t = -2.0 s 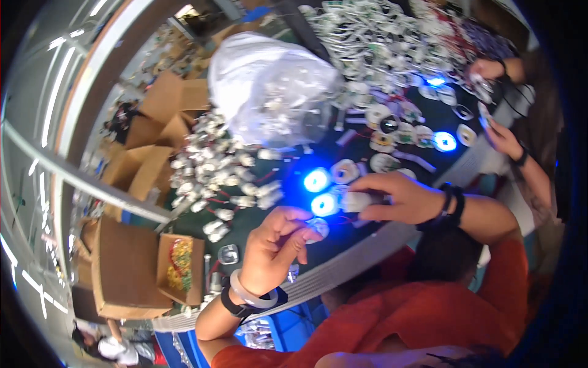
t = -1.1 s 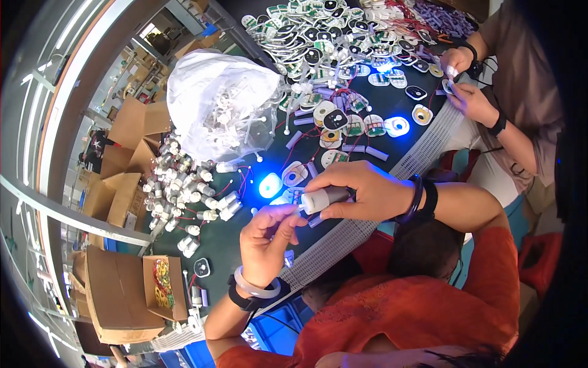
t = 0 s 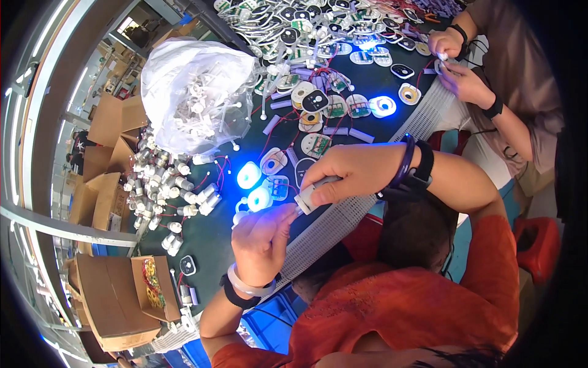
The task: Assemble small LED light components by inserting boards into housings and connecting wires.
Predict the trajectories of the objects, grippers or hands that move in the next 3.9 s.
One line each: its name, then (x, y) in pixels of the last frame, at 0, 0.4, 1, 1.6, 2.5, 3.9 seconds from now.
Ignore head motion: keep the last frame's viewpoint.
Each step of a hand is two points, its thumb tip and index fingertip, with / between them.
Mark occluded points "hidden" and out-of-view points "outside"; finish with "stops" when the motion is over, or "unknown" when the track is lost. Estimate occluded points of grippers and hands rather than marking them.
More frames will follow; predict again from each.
white and silver pump motor with red wires: (314, 195) (312, 203) (287, 195) (330, 143) hidden hidden
white connector with clear tubes: (241, 213) (247, 212) (293, 281) (337, 166) (305, 198) (302, 197)
oval control panel with green circuit board: hidden hidden hidden (252, 226) (262, 179) (268, 159)
left hand: (288, 219)/(290, 209) (292, 220)/(294, 212) (289, 245)/(287, 217) (260, 237)/(242, 219) (265, 180)/(268, 168) (262, 167)/(270, 155)
right hand: (314, 206)/(309, 202) (316, 219)/(305, 205) (386, 193)/(283, 108) (301, 116)/(288, 121) (290, 171)/(290, 168) (291, 163)/(290, 159)

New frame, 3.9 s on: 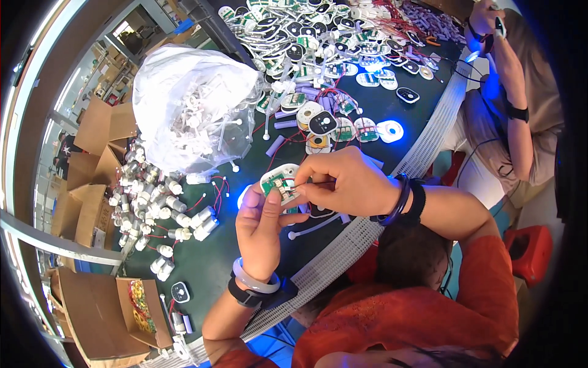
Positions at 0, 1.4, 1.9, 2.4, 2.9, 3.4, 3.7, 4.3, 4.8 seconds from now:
white connector with clear tubes: (317, 226) (313, 225) (311, 224) (308, 224) (315, 223) (322, 242) (334, 233) stops
oval control panel with green circuit board: (281, 185) (284, 182) (284, 184) (283, 184) (267, 178) (204, 187) (181, 198) (189, 208) (198, 206)
left hand: (273, 193)/(281, 179) (280, 190)/(282, 173) (282, 192)/(280, 173) (280, 191)/(277, 172) (256, 189)/(253, 170) (182, 196)/(178, 171) (150, 206)/(147, 175) (159, 215)/(155, 190) (170, 216)/(164, 189)
right hand: (306, 190)/(305, 185) (302, 187)/(300, 184) (299, 188)/(297, 190) (296, 190)/(296, 192) (291, 194)/(288, 184) (290, 224)/(287, 207) (294, 235)/(294, 222) (299, 240)/(298, 228) (302, 239)/(302, 227)

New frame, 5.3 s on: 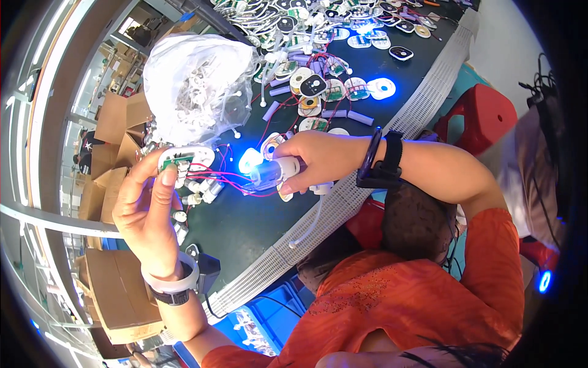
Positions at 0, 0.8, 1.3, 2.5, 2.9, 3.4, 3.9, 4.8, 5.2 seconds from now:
white and silver pump motor with red wires: (275, 171) (235, 178) (210, 212) (230, 232) (230, 244) (231, 258) (232, 271) (175, 300) outside
white connector with clear tubes: (322, 190) (272, 198) (242, 227) (252, 242) (257, 239) (267, 257) (276, 272) (208, 284) (212, 361)
oval control panel with green circuit board: (186, 161) (176, 157) (127, 172) (161, 200) (166, 207) (172, 223) (165, 240) (123, 330) outside
black-faced panel wired to motor and battery: (192, 250) (192, 250) (192, 250) (192, 250) (196, 252) (155, 255) (159, 271) (115, 320) outside
left hand: (165, 169)/(161, 152) (163, 168)/(154, 150) (107, 189)/(105, 165) (198, 267)/(180, 249) (208, 257)/(194, 250) (156, 258)/(175, 257) (181, 237)/(170, 219) (113, 316)/(114, 288) outside/(159, 365)
right hand: (287, 196)/(282, 180) (313, 242)/(305, 240) (195, 186)/(195, 184) (184, 213)/(199, 229) (189, 218)/(201, 232) (196, 237)/(210, 240) (203, 256)/(204, 249) (213, 224)/(224, 224) (222, 240)/(236, 239)

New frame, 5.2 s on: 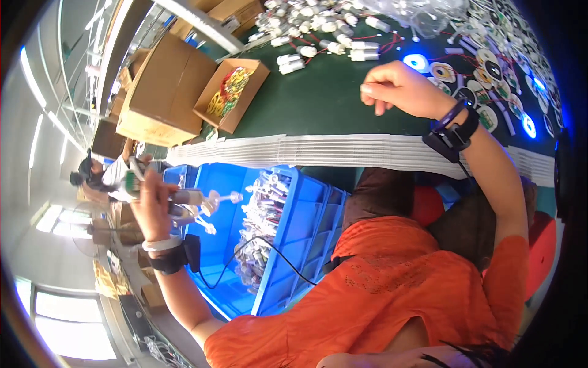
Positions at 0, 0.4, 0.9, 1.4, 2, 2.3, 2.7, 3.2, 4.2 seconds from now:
white and silver pump motor with red wires: (187, 197) (192, 231) hidden hidden hidden hidden hidden hidden hidden
white connector with clear tubes: (214, 200) (208, 232) hidden hidden hidden hidden hidden hidden hidden
oval control panel with green circuit board: (131, 185) (172, 212) hidden hidden hidden hidden hidden hidden hidden
black-faced panel wired to motor and battery: (139, 168) (172, 208) hidden hidden hidden hidden hidden hidden hidden
white and silver pump motor with red wires: (365, 46) (365, 46) (365, 46) (365, 46) (365, 50) (365, 52) (368, 42) (333, 1) (495, 56)
left hand: (148, 171)/(153, 167) (182, 204)/(172, 205) (287, 250)/(290, 238) (229, 194)/(223, 181) (390, 45)/(391, 37) (362, 63)/(361, 50) (365, 66)/(368, 51) outside (404, 21)/(396, 14)
right hand: (364, 90)/(369, 101) (375, 87)/(380, 101) (380, 87)/(386, 101) (455, 19)/(451, 33) (491, 91)/(490, 94) (501, 94)/(502, 99) (495, 95)/(495, 98) (497, 89)/(498, 93) (486, 72)/(494, 66)

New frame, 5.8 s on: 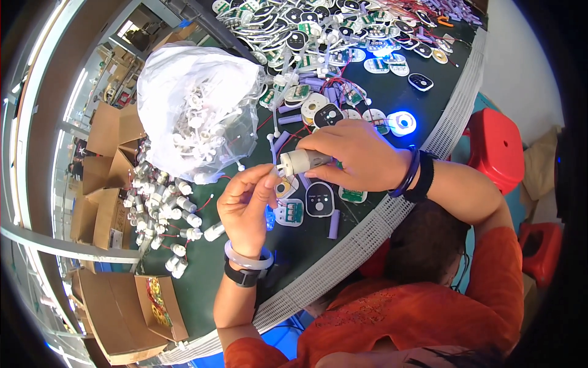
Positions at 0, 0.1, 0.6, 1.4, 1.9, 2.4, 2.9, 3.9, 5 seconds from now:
white and silver pump motor with red wires: (303, 162) (303, 163) (312, 172) (311, 166) (312, 167) (383, 160) hidden hidden hidden
white connector with clear tubes: (274, 189) (274, 189) (280, 182) (284, 213) (288, 227) (389, 174) hidden hidden hidden
oval control panel with green circuit board: (289, 213) (289, 213) (289, 213) (289, 213) (289, 213) (289, 213) (291, 211) (208, 157) (234, 161)
left hand: (271, 179)/(270, 168) (272, 178)/(270, 169) (274, 185)/(275, 179) (289, 179)/(290, 172) (290, 195)/(292, 179) (286, 203)/(266, 201) (302, 221)/(277, 193) (209, 170)/(205, 159) (231, 169)/(230, 164)
right hand: (312, 178)/(304, 152) (316, 179)/(305, 152) (324, 191)/(318, 168) (317, 151)/(305, 153) (339, 136)/(320, 134) (378, 102)/(365, 139) (311, 186)/(313, 183) (319, 149)/(317, 145) (319, 150)/(317, 145)

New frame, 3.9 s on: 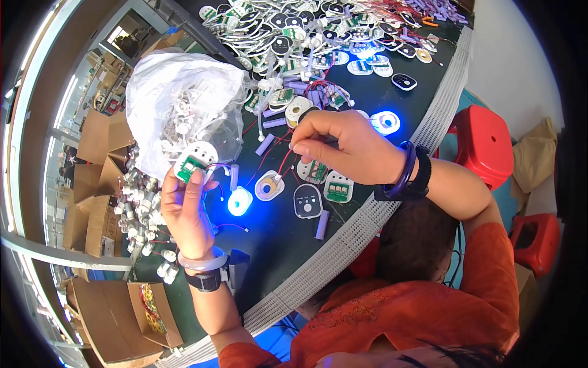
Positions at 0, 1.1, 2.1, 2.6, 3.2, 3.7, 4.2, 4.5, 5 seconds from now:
white and silver pump motor with red wires: hidden hidden hidden hidden hidden hidden (371, 133) (378, 135) (363, 146)
white connector with clear tubes: hidden hidden hidden (357, 152) (364, 146) (358, 152) (350, 160) (357, 163) (346, 174)
oval control panel with green circuit board: (195, 161) (220, 165) (223, 161) (246, 120) (363, 78) hidden hidden hidden hidden
black-faced oval control panel with battery: (308, 201) (308, 201) (308, 201) hidden hidden (306, 200) (266, 221) (271, 217) (175, 178)
left hand: (195, 174)/(192, 163) (217, 172)/(216, 167) (219, 173)/(217, 163) (226, 129)/(226, 126) (320, 76)/(314, 70) (316, 209)/(306, 177) (272, 232)/(269, 205) (268, 231)/(272, 206) (147, 176)/(162, 164)
right hand: (302, 150)/(300, 146) (302, 151)/(300, 146) (301, 141)/(302, 133) (291, 234)/(291, 224) (309, 219)/(308, 204) (325, 95)/(324, 95) (339, 83)/(336, 87) (359, 67)/(351, 69) (333, 88)/(327, 89)

